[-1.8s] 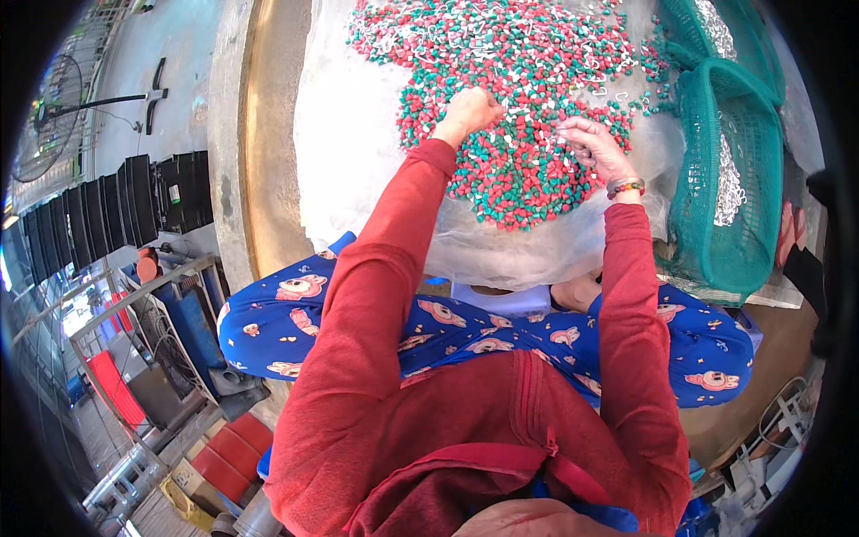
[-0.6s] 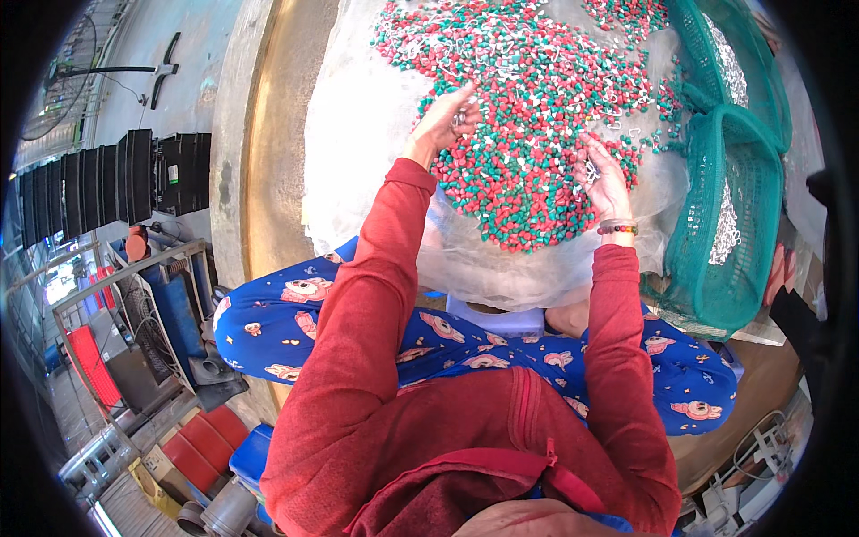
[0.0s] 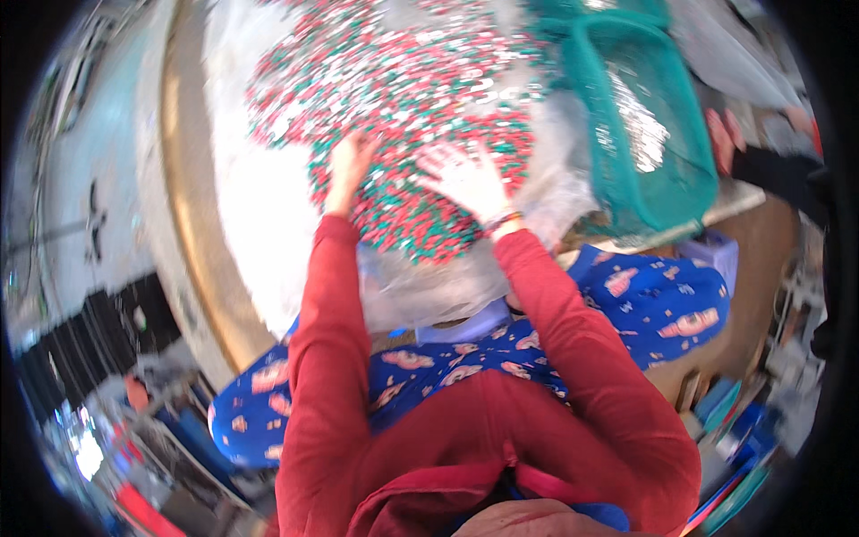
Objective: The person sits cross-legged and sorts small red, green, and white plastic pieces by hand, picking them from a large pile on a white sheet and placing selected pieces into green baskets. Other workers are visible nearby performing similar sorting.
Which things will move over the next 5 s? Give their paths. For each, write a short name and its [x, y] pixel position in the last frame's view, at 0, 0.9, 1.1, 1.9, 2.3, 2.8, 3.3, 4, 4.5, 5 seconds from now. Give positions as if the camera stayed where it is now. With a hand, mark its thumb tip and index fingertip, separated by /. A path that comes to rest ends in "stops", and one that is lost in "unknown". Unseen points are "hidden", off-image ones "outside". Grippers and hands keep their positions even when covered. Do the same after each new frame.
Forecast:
left hand: [381, 143]/[372, 143] [376, 135]/[361, 123] [391, 144]/[367, 112] [420, 195]/[420, 173] [394, 187]/[400, 172] [392, 170]/[401, 165] [421, 173]/[414, 167] [403, 146]/[401, 143] [472, 164]/[482, 139] [494, 165]/[491, 153]
right hand: [479, 142]/[435, 139] [659, 119]/[705, 130] [495, 111]/[498, 72] [466, 183]/[458, 171] [468, 161]/[469, 164] [479, 190]/[486, 168] [489, 197]/[487, 197] [484, 174]/[471, 170] [504, 153]/[479, 152] [557, 161]/[552, 163]

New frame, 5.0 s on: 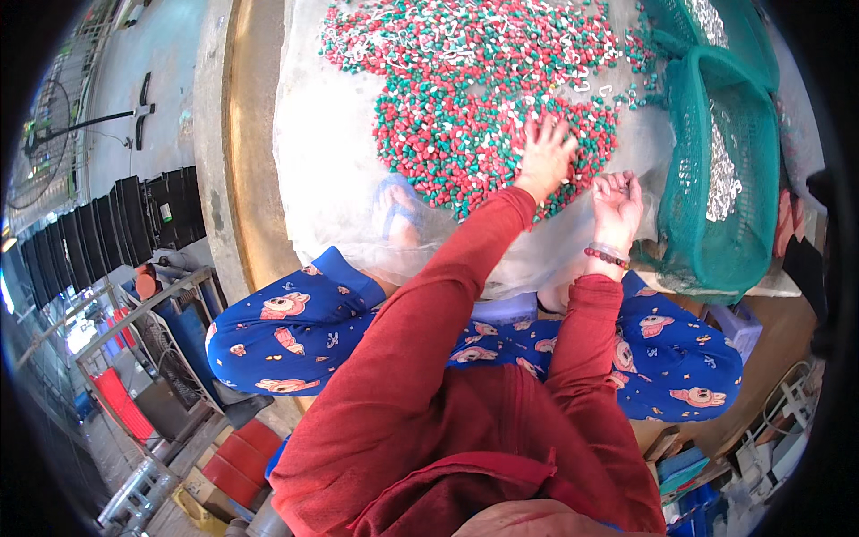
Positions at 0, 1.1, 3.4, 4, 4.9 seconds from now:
bunch of silver hooks: hidden [605, 176] [545, 123] [519, 92] [529, 132]
left hand: [568, 155]/[569, 142] [546, 209]/[565, 194] [506, 88]/[505, 67] [505, 64]/[501, 55] [486, 107]/[480, 107]
right hand: [633, 177]/[628, 177] [616, 153]/[609, 139] [518, 89]/[518, 87] [514, 45]/[506, 64] [532, 83]/[518, 86]

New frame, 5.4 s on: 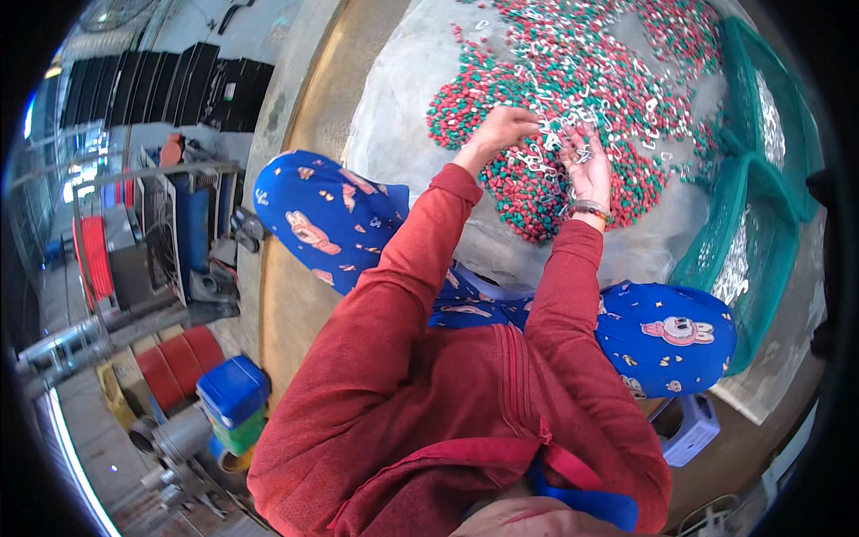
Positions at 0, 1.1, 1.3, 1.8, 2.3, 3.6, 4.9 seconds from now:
bunch of silver hooks: [581, 152] [605, 194] [603, 194] [598, 194] [594, 194] [647, 182] hidden
bunch of silver hooks: hidden [522, 144] hidden hidden hidden hidden [539, 147]
left hand: [535, 132]/[535, 124] [528, 137]/[526, 138] [548, 158]/[542, 157] [541, 134]/[535, 143] [543, 167]/[527, 156] [566, 207]/[564, 203] [543, 122]/[546, 138]
right hand: [586, 143]/[587, 129] [613, 169]/[607, 165] [581, 180]/[586, 179] [590, 162]/[586, 174] [592, 173]/[590, 169] [664, 166]/[653, 168] [585, 212]/[594, 209]

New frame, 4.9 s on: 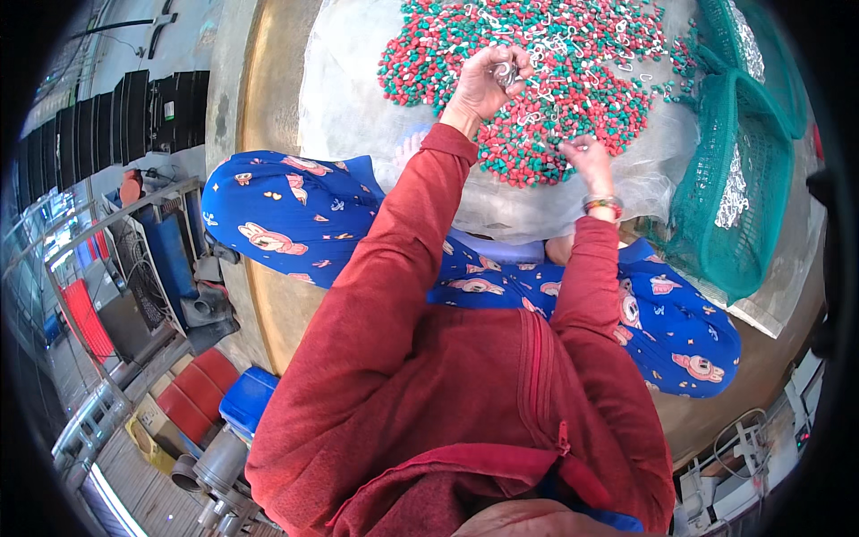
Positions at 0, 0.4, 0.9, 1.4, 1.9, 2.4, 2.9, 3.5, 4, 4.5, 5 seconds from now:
bunch of silver hooks: hidden hidden [590, 117] [563, 105] [538, 96] [582, 118] [560, 105] [619, 122] [556, 113] [609, 116] hidden
bunch of silver hooks: [503, 75] hidden hidden hidden [484, 76] [495, 81] [506, 86] [496, 77] [488, 70] hidden hidden
left hand: [502, 49]/[509, 65] [510, 79]/[503, 86] [502, 61]/[499, 75] [518, 98]/[499, 93] [490, 59]/[492, 61] [530, 135]/[521, 129] [514, 69]/[518, 76] [540, 122]/[521, 115] [490, 46]/[493, 56] [523, 76]/[504, 72] [524, 93]/[513, 94]
right hand: [566, 137]/[575, 133] [533, 114]/[539, 115] [595, 92]/[593, 98] [532, 109]/[536, 111] [533, 101]/[533, 105] [576, 98]/[574, 91] [572, 93]/[562, 96] [640, 111]/[623, 109] [545, 114]/[552, 112] [626, 104]/[616, 98] [542, 127]/[546, 116]

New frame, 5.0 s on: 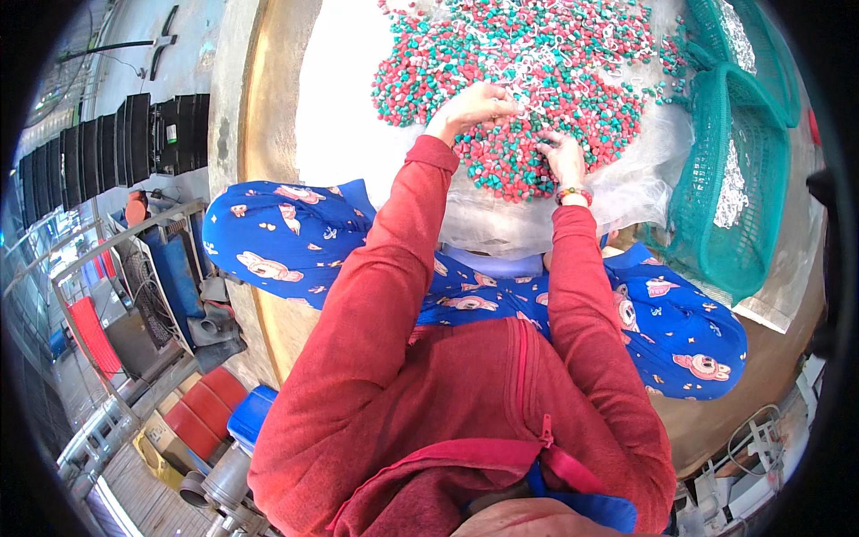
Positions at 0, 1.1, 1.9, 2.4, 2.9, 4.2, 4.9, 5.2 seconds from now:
bunch of silver hooks: hidden [607, 139] [541, 105] [603, 129] hidden hidden [556, 102] [566, 104]
bunch of silver hooks: hidden [504, 115] hidden hidden hidden hidden [514, 92] [508, 87]
left hand: [518, 114]/[507, 115] [523, 101]/[538, 106] [498, 110]/[488, 122] [508, 104]/[505, 97] [473, 79]/[478, 72] [555, 99]/[548, 102] [512, 65]/[517, 78] [522, 59]/[523, 63]
right hand: [539, 147]/[542, 135] [625, 116]/[613, 127] [543, 103]/[544, 104] [616, 112]/[604, 103] [535, 127]/[535, 130] [564, 98]/[562, 100] [547, 85]/[545, 79] [558, 95]/[554, 83]

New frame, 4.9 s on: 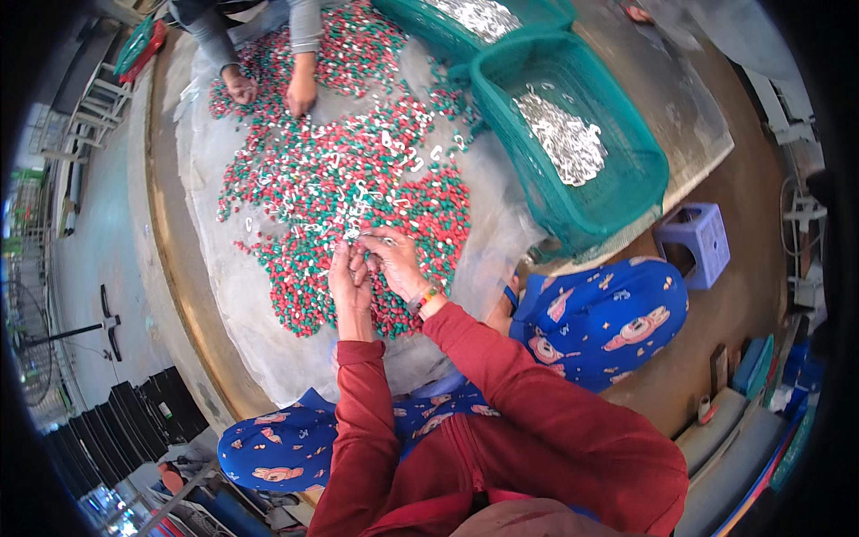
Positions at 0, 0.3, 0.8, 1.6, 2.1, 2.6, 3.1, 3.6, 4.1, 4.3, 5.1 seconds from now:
few silver hooks: hidden hidden hidden hidden hidden hidden [341, 265] [358, 268] [374, 272] [376, 271] [386, 268]
left hand: [338, 243]/[348, 249] [333, 242]/[337, 243] [433, 223]/[435, 198] [359, 257]/[352, 249] [350, 283]/[345, 277] [348, 246]/[342, 255] [334, 242]/[341, 239] [420, 292]/[405, 287] [372, 256]/[380, 256] [376, 251]/[384, 251] [394, 273]/[387, 266]
right hand: [366, 238]/[364, 234] [382, 235]/[374, 227] [434, 178]/[414, 172] [609, 97]/[621, 79] [371, 237]/[360, 229] [398, 247]/[405, 254] [409, 249]/[404, 241] [412, 274]/[414, 268] [409, 247]/[405, 247] [413, 238]/[404, 236] [400, 247]/[407, 243]

